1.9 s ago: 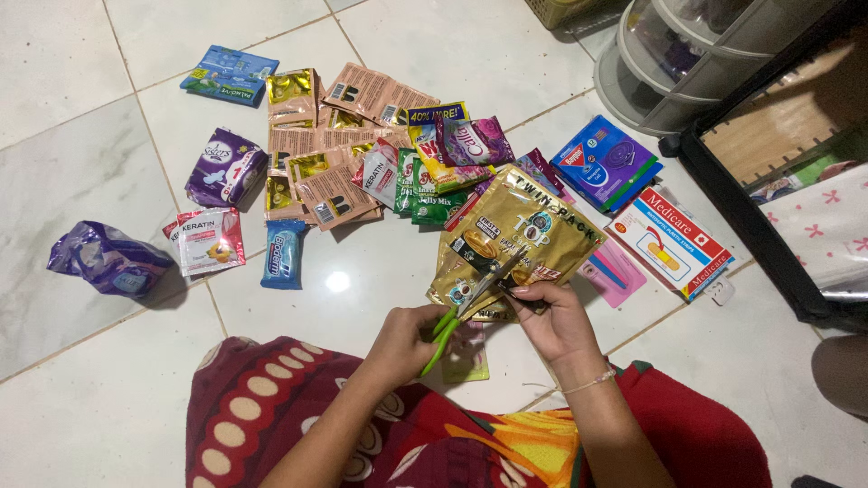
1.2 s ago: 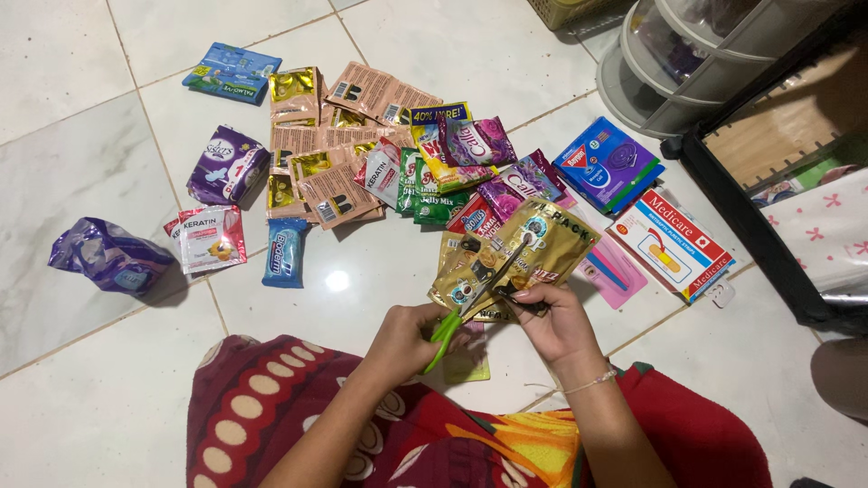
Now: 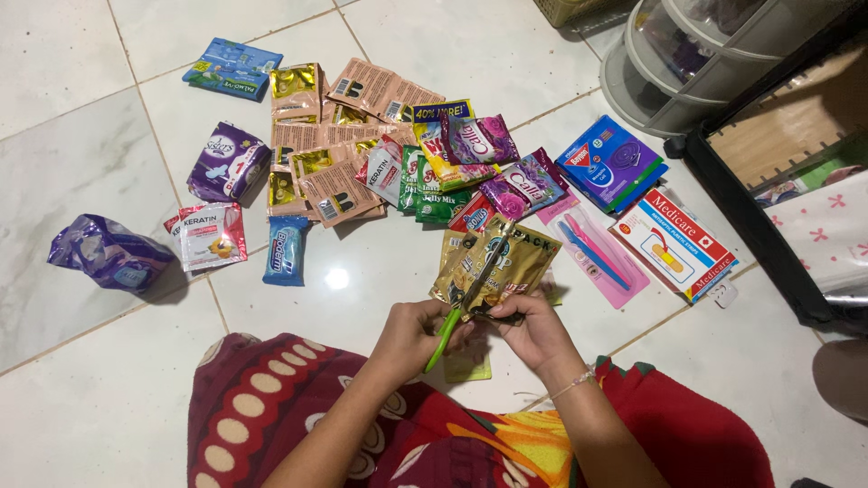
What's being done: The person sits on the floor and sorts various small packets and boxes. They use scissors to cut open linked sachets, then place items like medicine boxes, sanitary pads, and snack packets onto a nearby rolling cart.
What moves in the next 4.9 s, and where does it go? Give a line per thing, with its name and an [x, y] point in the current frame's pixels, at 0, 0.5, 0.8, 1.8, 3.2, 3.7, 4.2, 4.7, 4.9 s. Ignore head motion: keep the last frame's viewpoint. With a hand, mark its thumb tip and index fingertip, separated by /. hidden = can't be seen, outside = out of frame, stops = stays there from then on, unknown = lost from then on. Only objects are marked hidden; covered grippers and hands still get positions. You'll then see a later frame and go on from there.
green-handled scissors: [462, 304] [458, 298] [458, 297] [361, 256] [350, 285] stops
gold twin-pack coffee sachets: [496, 270] [495, 271] [495, 271] [488, 275] [482, 277] [494, 276] [475, 274] [424, 262] [425, 261]
left hand: [472, 330]/[462, 322] [456, 326]/[446, 319] [453, 322]/[447, 317] [354, 288]/[340, 280] [443, 284]/[420, 266] [413, 250]/[399, 245] [465, 287]/[435, 268] [418, 271]/[395, 250] [402, 271]/[373, 238]
right hand: [499, 307]/[492, 283] [501, 311]/[497, 286] [503, 310]/[499, 286] [520, 297]/[517, 288] [495, 304]/[505, 315] [570, 272]/[572, 275] [497, 298]/[504, 289] [467, 313]/[467, 284] [518, 295]/[535, 272]

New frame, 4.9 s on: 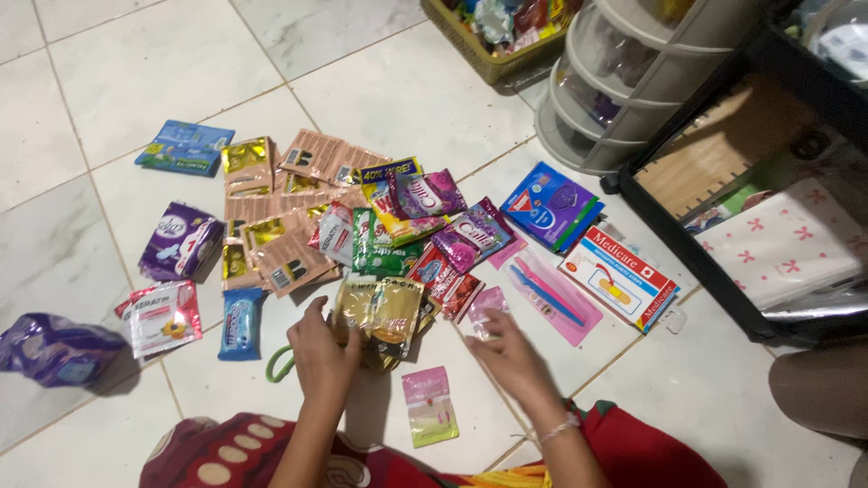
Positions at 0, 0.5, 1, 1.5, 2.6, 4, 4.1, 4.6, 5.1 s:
gold twin-pack coffee sachets: [381, 316] [358, 326] stops
red and white Medicare bandage box: [618, 278] [615, 273] [648, 252] [626, 257] hidden [591, 308] [557, 273] [484, 283] [578, 219]
blue Baygon mosquito coil box: [551, 207] [551, 207] [562, 203] [522, 215] [573, 252] [572, 203] [532, 197] [482, 343] [490, 302]
left hand: [355, 331]/[323, 302] [501, 292]/[490, 266] [582, 250]/[542, 170] [545, 250]/[505, 189] [601, 327]/[546, 202] [537, 194]/[530, 181] [486, 192]/[488, 192] [425, 303]/[449, 293] [429, 282]/[452, 276]
right hand: [469, 342]/[486, 316] [620, 323]/[670, 257] [652, 300]/[634, 232] [610, 310]/[582, 242] [610, 276]/[599, 256] [726, 326]/[702, 285] [647, 285]/[633, 259] [533, 265]/[536, 256] [667, 237]/[658, 224]

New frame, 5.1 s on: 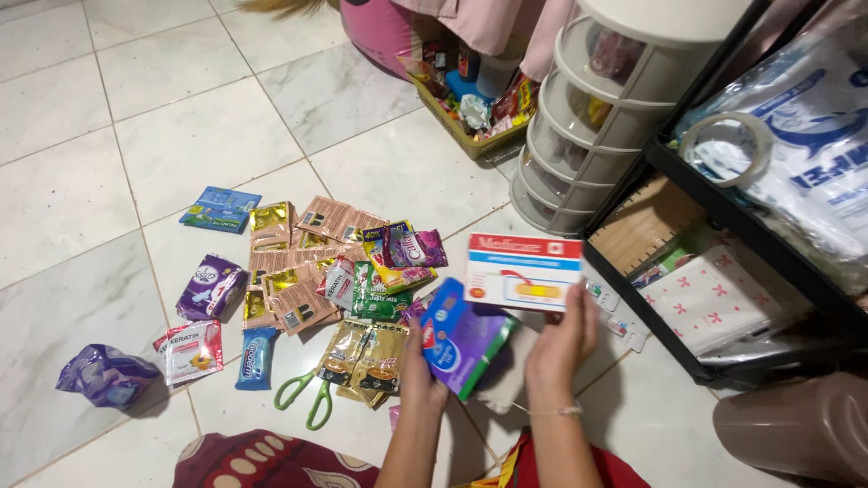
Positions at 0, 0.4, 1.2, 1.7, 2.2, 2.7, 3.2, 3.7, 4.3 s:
red and white Medicare bandage box: [523, 272] [541, 271] [479, 411] [480, 427] [496, 434] [571, 364] [552, 352] [575, 340] outside
blue Baygon mosquito coil box: [461, 338] [461, 327] [467, 319] [471, 326] [485, 328] [490, 291] [516, 285] [572, 267] outside
left hand: [411, 319]/[430, 315] [404, 313]/[419, 306] [416, 293]/[411, 287] [408, 296]/[409, 292] [443, 309]/[425, 289] [462, 293]/[443, 266] [492, 306]/[467, 268] [555, 361]/[509, 234] outside
right hand: [580, 287]/[580, 278] [592, 311]/[588, 299] [526, 345]/[517, 337] [520, 348]/[509, 358] [525, 340]/[513, 353] [625, 348]/[603, 331] [629, 333]/[590, 320] [630, 325]/[605, 312] outside

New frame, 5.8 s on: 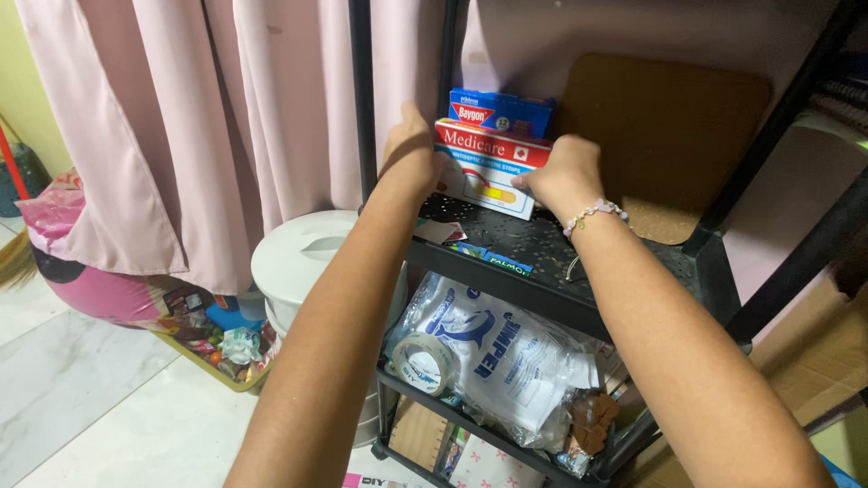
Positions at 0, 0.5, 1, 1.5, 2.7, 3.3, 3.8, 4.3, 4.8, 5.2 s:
red and white Medicare bandage box: [488, 168] [491, 168] [490, 169] [479, 161] [490, 176] [483, 170] [488, 168] [488, 171] [492, 171] [471, 199]
left hand: [434, 161]/[426, 127] [449, 168]/[427, 145] [449, 176]/[431, 160] [439, 172]/[427, 158] [460, 158]/[458, 122] [464, 154]/[454, 125] [474, 158]/[461, 115] [471, 168]/[461, 112] [462, 170]/[428, 107] [421, 206]/[394, 140]
right hand: [515, 183]/[542, 175] [518, 188]/[540, 180] [521, 189]/[535, 183] [515, 182]/[527, 181] [541, 177]/[542, 168] [548, 165]/[544, 155] [548, 157]/[548, 156] [519, 182]/[530, 173] [507, 189]/[539, 189] [527, 190]/[576, 164]

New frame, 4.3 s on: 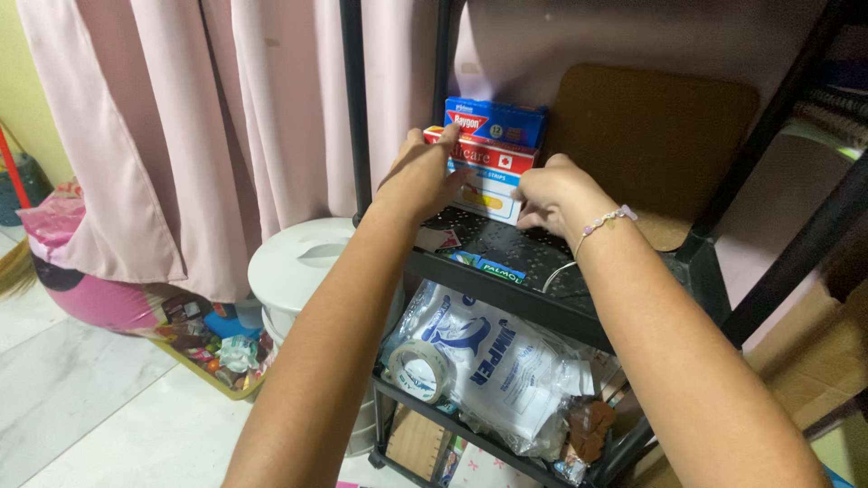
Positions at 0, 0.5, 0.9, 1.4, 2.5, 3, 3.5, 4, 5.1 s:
red and white Medicare bandage box: [483, 176] [487, 177] [466, 204] hidden hidden hidden hidden hidden hidden
left hand: [467, 174]/[456, 120] [458, 176]/[423, 116] [418, 211]/[390, 148] outside outside outside outside outside outside
right hand: [514, 187]/[525, 178] [502, 194]/[533, 194] [522, 194]/[569, 168] outside outside outside outside outside outside

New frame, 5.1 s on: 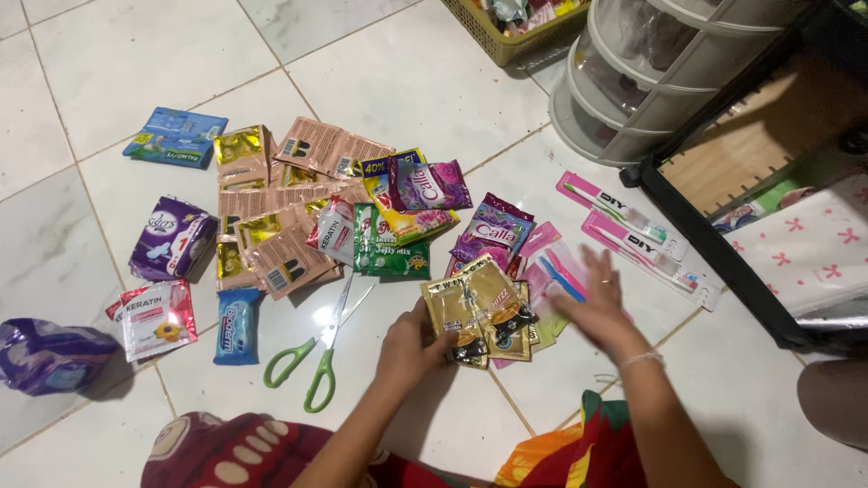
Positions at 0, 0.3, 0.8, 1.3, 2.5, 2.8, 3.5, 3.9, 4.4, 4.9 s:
gold twin-pack coffee sachets: [477, 314] [487, 305] [467, 314] [500, 332] [543, 326] stops
large crumpled purple sanitary pad pack: [54, 355] [54, 355] [54, 355] [54, 355] [54, 355] [54, 355] [87, 335] [99, 303] [102, 299] [171, 274]
small purple Sisters pad pack: [172, 240] [172, 240] [172, 240] [172, 240] [172, 240] [172, 240] [172, 240] [172, 240] [160, 255] [264, 261]
purple Calla sachet: [430, 186] [430, 186] [442, 196] [441, 262] stops
yellow '40% more' sachet: [395, 199] [395, 199] [404, 208] [411, 269] [422, 293] stops
green jelly mix sachets: [388, 245] [391, 230] [388, 253] [414, 317] [491, 331] [491, 331] [491, 331] [491, 331] [491, 331] hidden
red and white Keratin sachet: [335, 230] [335, 230] [335, 230] [335, 264] [351, 304] [356, 303] [356, 303] [356, 303] [356, 303] hidden
blue toothbrush in pink pack: [560, 278] [584, 284] stops
left hand: [454, 336]/[435, 308] [421, 264]/[403, 235] [438, 256]/[424, 219] [389, 305]/[378, 264] [239, 305]/[202, 295] [69, 331]/outside [33, 344]/outside [26, 301]/outside [94, 292]/[12, 280] [104, 278]/[89, 260]
right hand: [545, 307]/[587, 249] [615, 274]/[652, 255] [466, 298]/[480, 251] [508, 342]/[516, 296] [359, 351]/[349, 313] [362, 353]/[352, 314] [364, 356]/[362, 310] [195, 288]/[204, 230] [163, 271]/[184, 232] [257, 256]/[277, 237]

